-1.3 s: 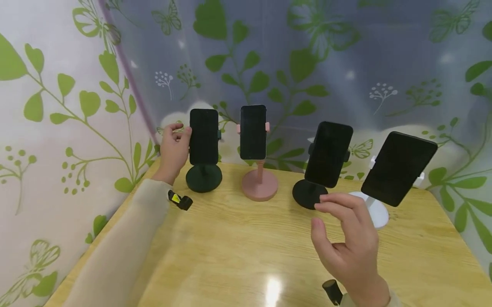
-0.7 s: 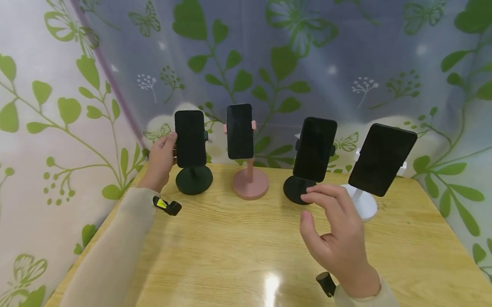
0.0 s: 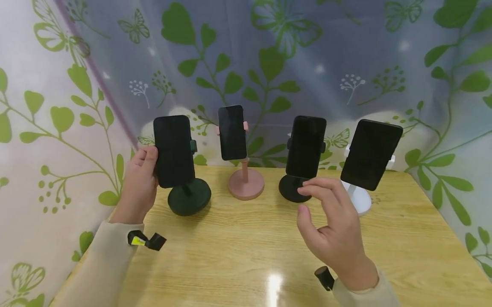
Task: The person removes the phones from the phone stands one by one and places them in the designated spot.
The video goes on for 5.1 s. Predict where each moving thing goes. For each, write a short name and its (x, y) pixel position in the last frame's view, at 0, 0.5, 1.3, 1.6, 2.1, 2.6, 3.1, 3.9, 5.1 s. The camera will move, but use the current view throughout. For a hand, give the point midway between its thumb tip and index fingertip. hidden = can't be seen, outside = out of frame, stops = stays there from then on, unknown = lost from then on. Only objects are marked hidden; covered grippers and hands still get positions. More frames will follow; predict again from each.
dark green phone stand: (187, 189) (247, 222) (268, 242) (269, 243) (263, 238) (263, 239) (261, 237) (261, 238) (261, 231)
black smartphone: (174, 151) (230, 177) (283, 200) (284, 200) (287, 205) (288, 206) (286, 208) (286, 208) (284, 200)
left hand: (164, 151) (214, 171) (264, 193) (265, 194) (268, 199) (269, 203) (267, 203) (266, 203) (266, 198)
right hand: (300, 196) (304, 193) (309, 188) (302, 184) (306, 189) (305, 194) (306, 199) (305, 199) (301, 191)

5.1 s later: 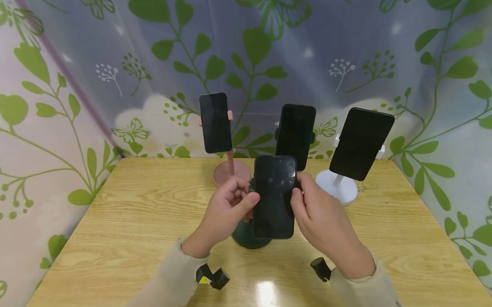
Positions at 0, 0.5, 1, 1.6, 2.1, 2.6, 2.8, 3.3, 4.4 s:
right hand: (291, 185) (292, 186) (287, 180) (285, 178) (286, 170) (275, 147) (266, 146) (260, 166) (263, 165)

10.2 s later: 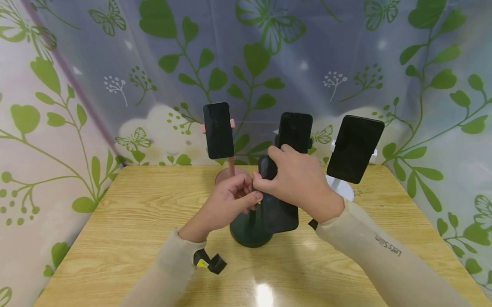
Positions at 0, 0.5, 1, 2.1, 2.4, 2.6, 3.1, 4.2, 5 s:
black smartphone: (278, 196) (279, 197) (280, 197) (281, 201) (282, 202) (281, 202) (279, 202) (280, 204) (290, 210)
right hand: (266, 171) (267, 172) (268, 173) (268, 176) (268, 177) (267, 178) (265, 179) (265, 181) (277, 186)

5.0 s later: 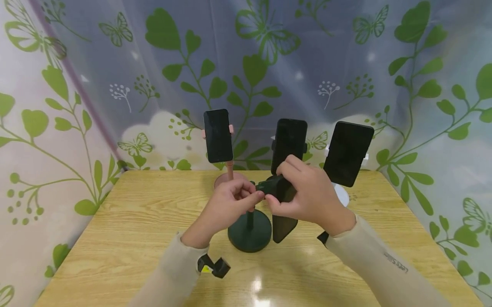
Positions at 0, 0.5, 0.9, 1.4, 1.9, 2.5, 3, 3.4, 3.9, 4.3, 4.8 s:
black smartphone: (285, 209) (320, 231) (336, 242) (343, 247) (344, 249) (341, 250) (340, 251) (341, 250) (341, 252) (341, 252) hidden
left hand: (259, 194) (260, 195) (259, 196) (259, 196) (260, 196) (259, 197) (260, 197) (259, 197) (259, 197) (259, 197) (250, 185)
right hand: (273, 187) (311, 207) (326, 219) (329, 222) (326, 222) (320, 223) (320, 224) (320, 224) (319, 226) (304, 192) (286, 180)

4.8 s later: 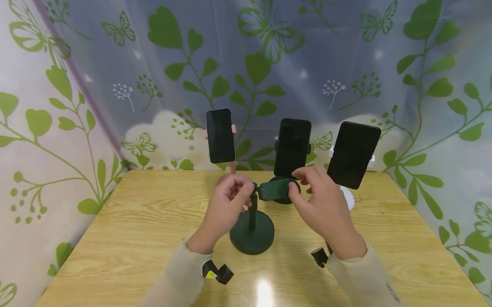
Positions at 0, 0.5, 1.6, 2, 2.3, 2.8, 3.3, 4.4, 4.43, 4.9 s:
dark green phone stand: (252, 220) (253, 218) (244, 217) (221, 210) (199, 198) (177, 186) (169, 186) (167, 181) stops
left hand: (252, 186) (249, 191) (246, 195) (222, 184) (199, 173) (175, 162) (167, 163) (195, 184) (199, 184) (224, 167)
right hand: (289, 181) (288, 182) (284, 184) (284, 184) (282, 186) (283, 186) (281, 186) (276, 178) stops

